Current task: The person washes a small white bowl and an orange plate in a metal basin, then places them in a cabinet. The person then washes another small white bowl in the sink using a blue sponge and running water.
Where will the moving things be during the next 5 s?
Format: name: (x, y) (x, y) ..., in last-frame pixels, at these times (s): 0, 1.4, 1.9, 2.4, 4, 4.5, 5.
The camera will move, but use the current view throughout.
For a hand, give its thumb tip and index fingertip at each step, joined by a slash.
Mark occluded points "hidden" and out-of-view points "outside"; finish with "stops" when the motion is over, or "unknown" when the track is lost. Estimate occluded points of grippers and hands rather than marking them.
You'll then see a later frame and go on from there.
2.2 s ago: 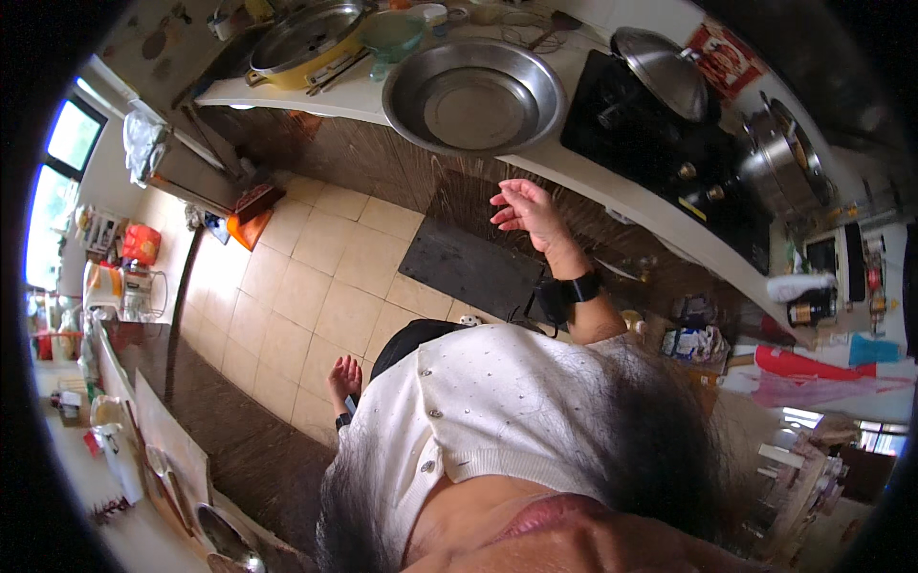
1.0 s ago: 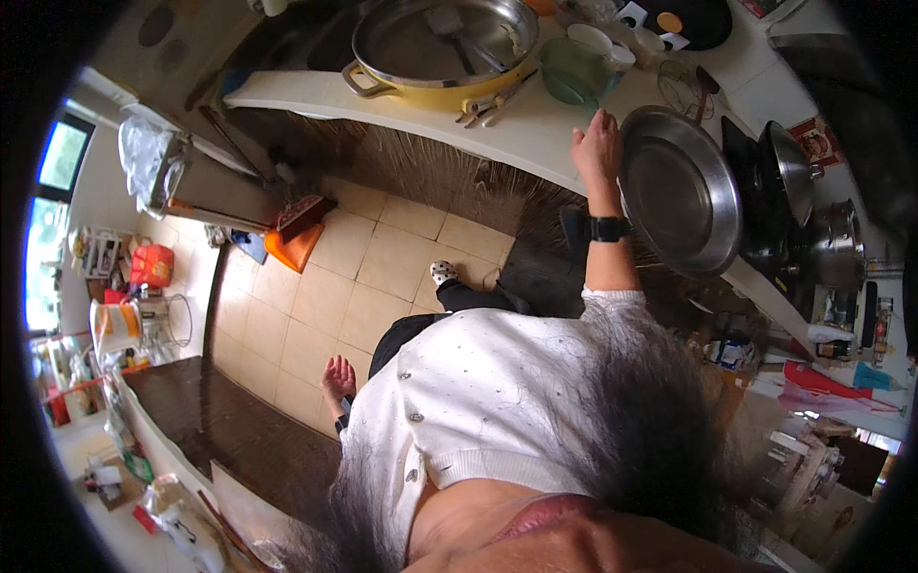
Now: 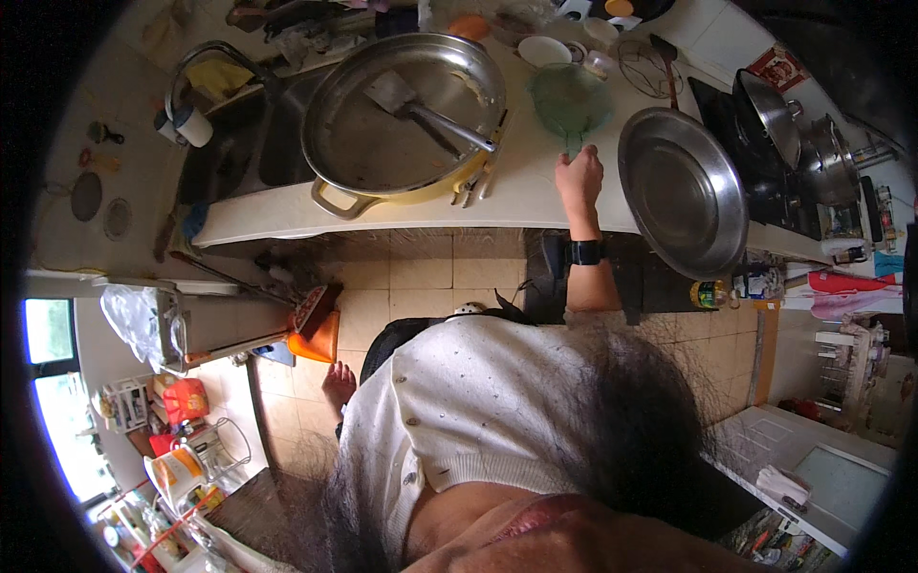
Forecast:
small white bowl: (544, 53) (535, 35) (287, 99) (219, 247) (315, 151) (242, 154) (228, 166)
blue dishcloth sponge: (194, 219) (194, 219) (194, 219) (194, 219) (200, 214) (182, 183) (226, 166)
green plastic water scoop: (569, 100) (547, 107) (547, 107) (547, 107) hidden hidden hidden
left hand: (330, 373)/(329, 363) (341, 399)/(341, 390) (254, 322)/(261, 309) (214, 266)/(219, 243) (207, 225)/(198, 213) (190, 181)/(190, 172) (234, 175)/(237, 155)
right hand: (563, 154)/(582, 154) (532, 29)/(541, 28) (333, 119)/(326, 116) (233, 257)/(226, 250) (319, 154)/(322, 148) (246, 147)/(251, 146) (231, 148)/(238, 152)

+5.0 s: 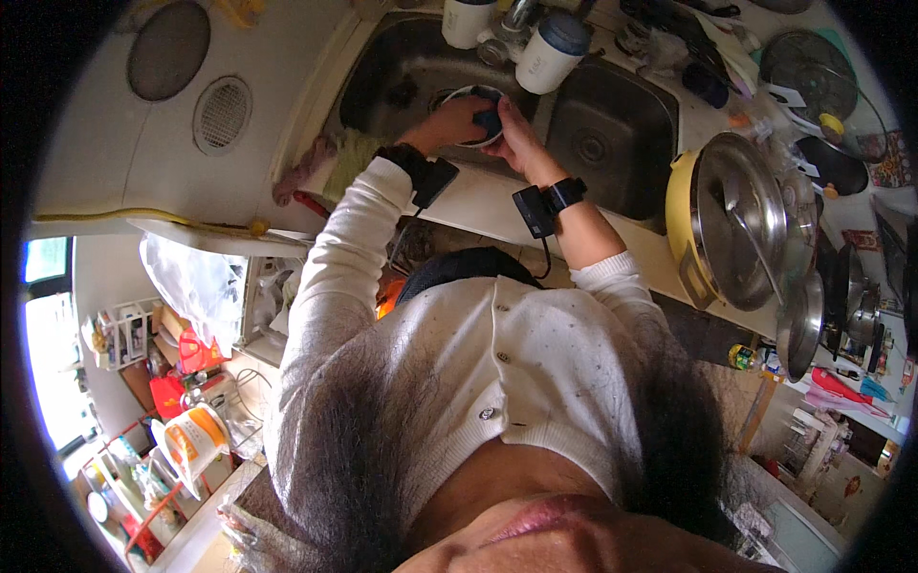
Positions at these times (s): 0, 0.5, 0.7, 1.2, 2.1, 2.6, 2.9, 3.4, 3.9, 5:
blue dishcloth sponge: (486, 117) (480, 114) (479, 124) (480, 119) (470, 106) (488, 134) (459, 122) (446, 106) (491, 106) (490, 133)
left hand: (482, 132)/(492, 106) (469, 118)/(484, 100) (477, 125)/(491, 113) (476, 119)/(492, 109) (466, 107)/(464, 82) (482, 144)/(501, 119) (466, 118)/(464, 95) (446, 109)/(450, 90) (504, 118)/(500, 97) (503, 125)/(496, 109)
right hand: (504, 98)/(489, 101) (498, 94)/(478, 102) (497, 93)/(479, 103) (496, 91)/(485, 99) (507, 94)/(505, 92) (488, 94)/(493, 89) (497, 96)/(506, 85) stops

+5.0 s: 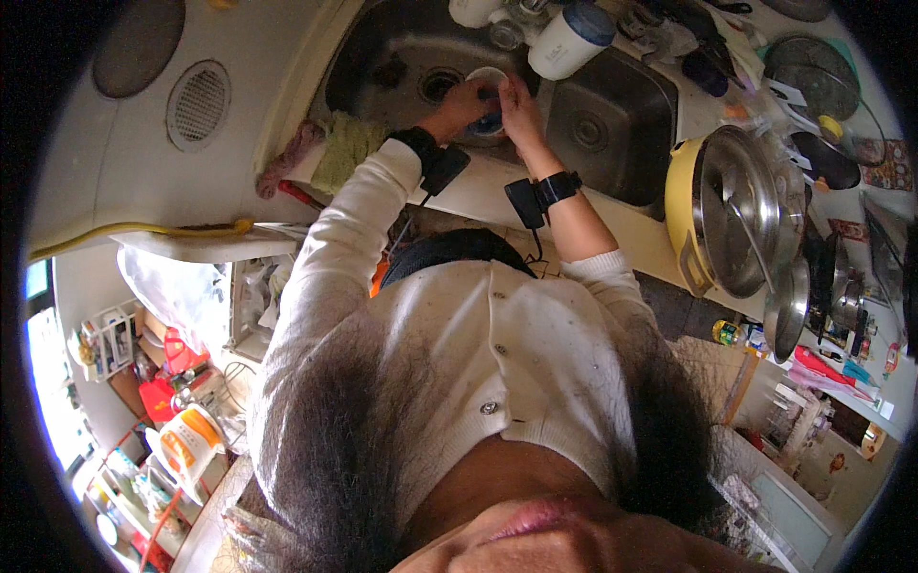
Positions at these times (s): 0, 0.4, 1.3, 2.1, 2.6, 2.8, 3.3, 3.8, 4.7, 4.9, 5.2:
small white bowl: (488, 97) (490, 87) (494, 78) (612, 123) (578, 107) (565, 100) (566, 91) (488, 88) (472, 89) stops
blue dishcloth sponge: (489, 115) (491, 95) (441, 77) (427, 87) (404, 104) (422, 103) (523, 103) (503, 95) (469, 89) (473, 95) (479, 87)
left hand: (502, 107)/(493, 89) (505, 106)/(487, 81) (445, 82)/(444, 63) (439, 77)/(432, 57) (402, 94)/(393, 78) (417, 90)/(411, 77) (526, 97)/(524, 76) (494, 105)/(502, 81) (455, 68)/(457, 61) (463, 89)/(457, 66) (478, 101)/(475, 70)
right hand: (500, 82)/(508, 71) (504, 76)/(514, 65) (485, 92)/(499, 66) (621, 114)/(618, 119) (589, 116)/(598, 106) (572, 108)/(567, 99) (586, 89)/(570, 84) (524, 80)/(497, 77) (505, 71)/(476, 71) (502, 76)/(475, 74) (498, 77)/(475, 76)

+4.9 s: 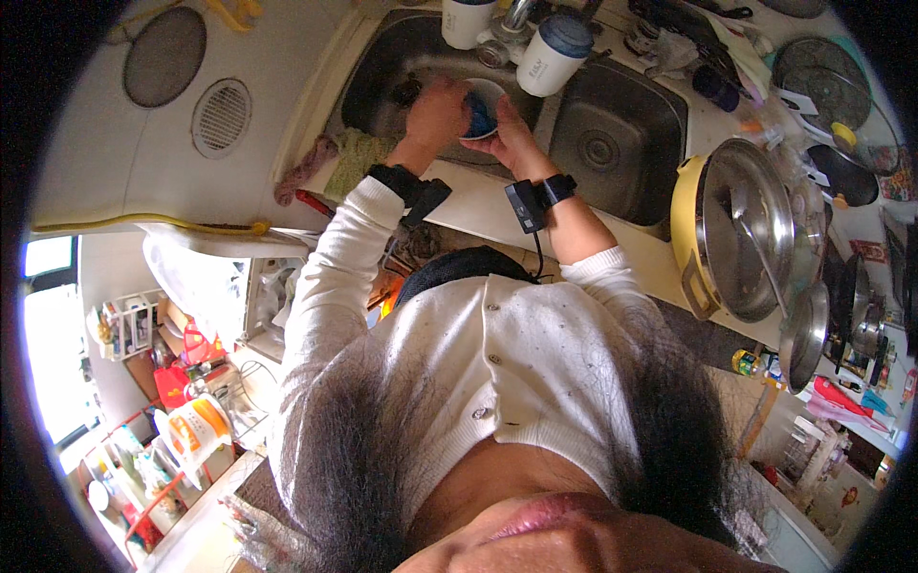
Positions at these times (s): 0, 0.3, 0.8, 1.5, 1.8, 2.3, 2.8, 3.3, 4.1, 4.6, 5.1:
small white bowl: (480, 109) (475, 110) (482, 105) (486, 102) (484, 99) (483, 112) (486, 111) (484, 115) (467, 101) stops
blue dishcloth sponge: (478, 115) (485, 107) (488, 108) (493, 110) (489, 111) (480, 120) (457, 107) (469, 105) (462, 108) (457, 111) (456, 117)
left hand: (468, 108)/(462, 87) (484, 120)/(480, 90) (479, 143)/(496, 128) (481, 134)/(498, 123) (478, 138)/(497, 122) (466, 140)/(482, 129) (453, 113)/(456, 89) (445, 73)/(451, 76) (472, 132)/(472, 111) (459, 139)/(458, 115) (449, 146)/(457, 119)
right hand: (504, 95)/(481, 94) (500, 97)/(481, 96) (516, 94)/(490, 97) (506, 95)/(490, 97) (510, 95)/(491, 96) (497, 101)/(484, 107) (504, 97)/(494, 98) (502, 102)/(485, 103) (471, 114)/(482, 100) (470, 121)/(472, 104) (472, 121)/(469, 115)

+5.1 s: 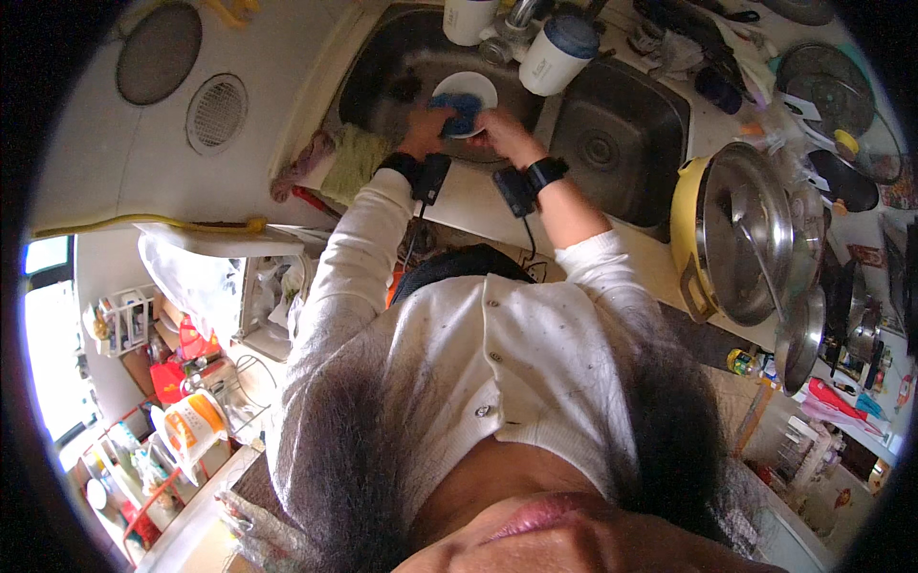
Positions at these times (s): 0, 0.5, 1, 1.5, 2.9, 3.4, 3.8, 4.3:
small white bowl: (465, 103) (478, 101) (476, 99) (479, 93) (474, 92) (479, 91) (474, 86) (500, 74)
blue dishcloth sponge: (455, 113) (449, 109) (437, 102) (441, 103) (464, 107) (473, 106) (462, 102) (434, 99)
left hand: (448, 143)/(456, 115) (435, 118)/(437, 97) (427, 98)/(443, 91) (473, 125)/(467, 102) (465, 123)/(460, 97) (472, 114)/(464, 95) (455, 91)/(460, 68) (427, 97)/(426, 74)
right hand: (471, 118)/(469, 111) (488, 119)/(476, 113) (490, 117)/(479, 112) (491, 111)/(481, 102) (488, 111)/(482, 90) (489, 97)/(497, 81) (490, 94)/(491, 82) (497, 87)/(515, 75)

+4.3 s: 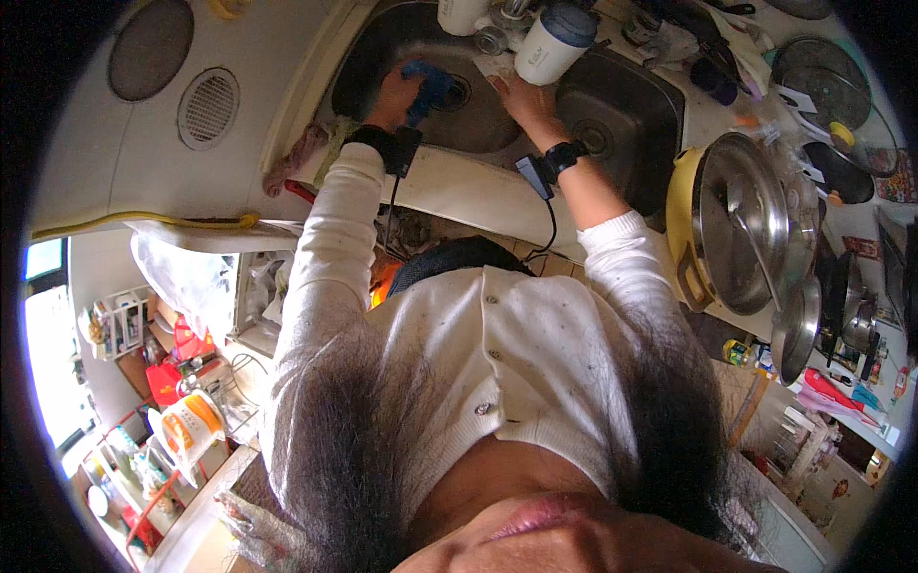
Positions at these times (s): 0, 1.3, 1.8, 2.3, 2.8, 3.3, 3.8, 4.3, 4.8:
small white bowl: (495, 64) (579, 104) (582, 104) (585, 113) (561, 113) (513, 112) (467, 108) (458, 105) (453, 107)
blue dishcloth sponge: (427, 90) (432, 131) (440, 130) (448, 129) (456, 128) (446, 89) (476, 115) (458, 108) (471, 109)
left hand: (421, 88)/(419, 65) (438, 137)/(431, 126) (446, 144)/(438, 140) (445, 137)/(441, 125) (462, 139)/(440, 128) (458, 83)/(445, 79) (467, 120)/(473, 93) (456, 99)/(467, 77) (469, 119)/(472, 93)
right hand: (492, 78)/(510, 65) (583, 113)/(574, 113) (594, 112)/(584, 112) (596, 121)/(585, 121) (573, 119)/(561, 120) (530, 114)/(520, 112) (493, 97)/(470, 102) (487, 92)/(462, 98) (482, 92)/(455, 102)

